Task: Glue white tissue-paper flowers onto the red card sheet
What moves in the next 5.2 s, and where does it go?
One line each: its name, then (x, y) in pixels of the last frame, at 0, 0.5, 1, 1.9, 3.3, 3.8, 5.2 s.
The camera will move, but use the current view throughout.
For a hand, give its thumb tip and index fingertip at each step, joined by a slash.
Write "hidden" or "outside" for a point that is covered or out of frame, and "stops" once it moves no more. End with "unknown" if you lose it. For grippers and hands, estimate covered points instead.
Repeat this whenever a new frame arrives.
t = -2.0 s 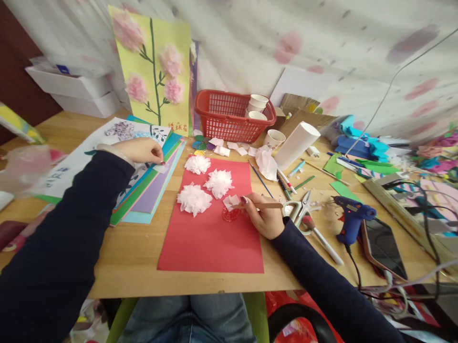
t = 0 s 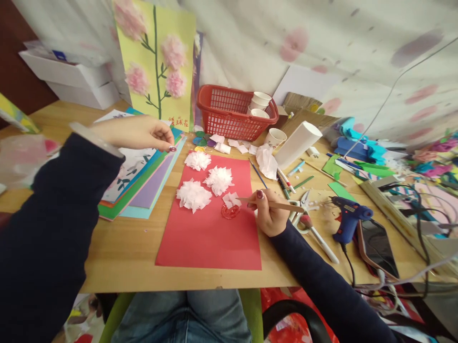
flat wooden stick: (270, 204) (279, 205) (279, 214) (261, 205) (274, 201) (276, 202) (253, 210)
white tissue-paper square: (170, 155) (186, 174) (238, 212) (230, 200) (228, 199) (228, 199) hidden
left hand: (172, 151)/(168, 152) (192, 163)/(184, 165) (237, 203)/(233, 206) (210, 195)/(215, 201) (135, 136)/(137, 138) (153, 141)/(144, 143) (218, 218)/(232, 181)
right hand: (255, 193)/(248, 202) (266, 191)/(255, 202) (267, 203)/(254, 218) (244, 197)/(240, 204) (264, 188)/(253, 203) (267, 188)/(256, 204) (237, 199)/(239, 209)

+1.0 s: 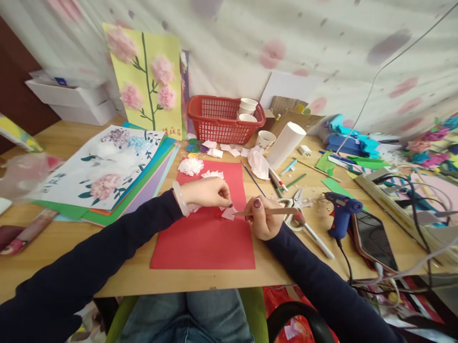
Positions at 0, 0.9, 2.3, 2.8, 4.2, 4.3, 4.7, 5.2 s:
flat wooden stick: (266, 212) (251, 204) (263, 199) (264, 200) (243, 210) (243, 210) (251, 206) (243, 208)
white tissue-paper square: (229, 212) (221, 201) (219, 201) (219, 201) hidden hidden hidden hidden
left hand: (229, 204)/(225, 207) (202, 198)/(207, 203) (130, 147)/(132, 149) (146, 151)/(139, 153) (212, 220)/(225, 184) stops
right hand: (253, 201)/(244, 217) (233, 198)/(232, 205) (252, 188)/(244, 203) (254, 187)/(246, 204) (227, 200)/(231, 210) (226, 200)/(231, 210) (236, 197)/(234, 206) (226, 198)/(231, 209)

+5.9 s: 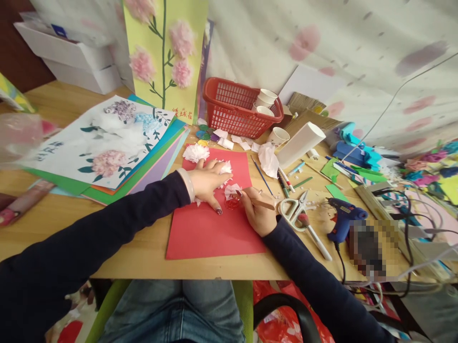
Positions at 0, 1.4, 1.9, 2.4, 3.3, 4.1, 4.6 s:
flat wooden stick: (258, 202) (281, 195) (277, 196) (279, 197) (262, 200) (266, 203) (259, 201)
white tissue-paper square: hidden hidden hidden (150, 142) (236, 190) (233, 190) (232, 190)
left hand: (222, 213)/(233, 177) (209, 161)/(218, 139) (132, 136)/(123, 137) (151, 144)/(143, 141) (232, 192)/(234, 191) (225, 207)/(232, 178) (225, 207)/(233, 180)
right hand: (240, 191)/(240, 201) (280, 179)/(259, 192) (271, 183)/(255, 198) (273, 184)/(256, 197) (250, 189)/(246, 201) (250, 191)/(243, 199) (243, 190)/(241, 201)

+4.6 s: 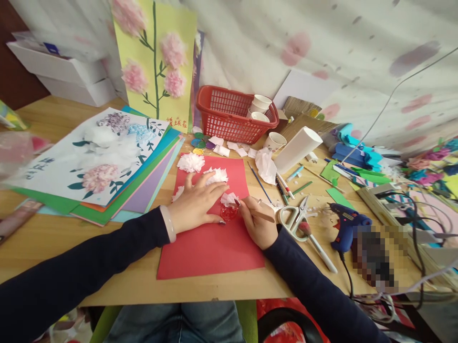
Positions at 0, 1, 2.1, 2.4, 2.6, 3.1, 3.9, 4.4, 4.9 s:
flat wooden stick: (256, 212) (256, 210) (274, 204) (278, 203) (275, 203) (300, 209) (271, 204) (265, 203) (279, 204)
white tissue-paper square: hidden hidden hidden hidden (137, 159) (255, 213) (241, 204) (234, 201) (234, 201)
left hand: (221, 218)/(229, 189) (224, 219)/(230, 190) (100, 142)/(100, 140) (112, 142)/(113, 149) (136, 151)/(135, 159) (252, 209)/(248, 214) (229, 215)/(232, 189) (229, 226)/(228, 189) (228, 226)/(228, 190)
right hand: (239, 201)/(238, 212) (241, 199)/(239, 211) (267, 191)/(252, 206) (271, 190)/(256, 207) (271, 189)/(255, 207) (299, 193)/(275, 215) (262, 191)/(251, 207) (251, 190)/(246, 205) (271, 188)/(257, 204)

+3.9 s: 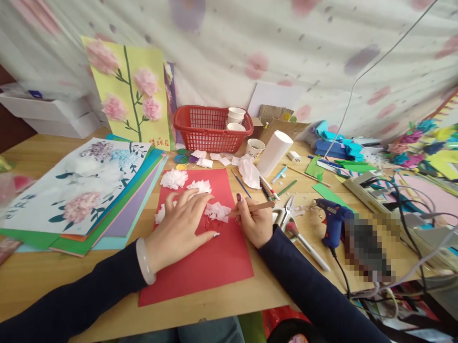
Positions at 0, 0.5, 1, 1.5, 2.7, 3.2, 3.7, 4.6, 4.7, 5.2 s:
flat wooden stick: (250, 209) (245, 208) (258, 208) (244, 207) (259, 201) (258, 203) (253, 216) (242, 219) stops
white tissue-paper square: hidden hidden hidden hidden hidden hidden (192, 229) (216, 216) (216, 215) (214, 211)
left hand: (212, 225)/(213, 200) (215, 237)/(210, 200) (214, 238)/(210, 200) (213, 237)/(211, 202) (92, 175)/(94, 171) unknown
right hand: (239, 197)/(234, 214) (230, 198)/(228, 213) (247, 193)/(238, 211) (230, 198)/(229, 214) (248, 193)/(241, 202) (247, 194)/(240, 205) (244, 209)/(238, 224) (231, 215)/(227, 222) stops

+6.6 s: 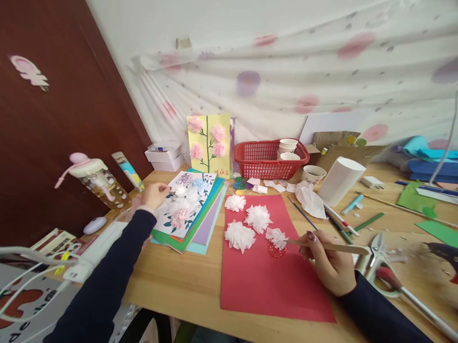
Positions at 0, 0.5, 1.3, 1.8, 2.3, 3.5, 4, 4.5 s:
flat wooden stick: (326, 246) (314, 247) (306, 244) (307, 243) (307, 245) (313, 249) (301, 247) hidden
white tissue-paper square: hidden (242, 243) (260, 251) (270, 246) (275, 240) (274, 237) (273, 235) hidden
left hand: (168, 188)/(169, 191) (241, 234)/(238, 237) (262, 244)/(256, 242) (268, 238)/(263, 241) (272, 234)/(266, 236) (273, 263)/(273, 231) stops
right hand: (306, 235)/(301, 251) (300, 239)/(294, 252) (290, 237)/(287, 244) (289, 236)/(287, 244) (288, 239)/(287, 248) (294, 239)/(290, 250) (284, 240)/(283, 248) unknown

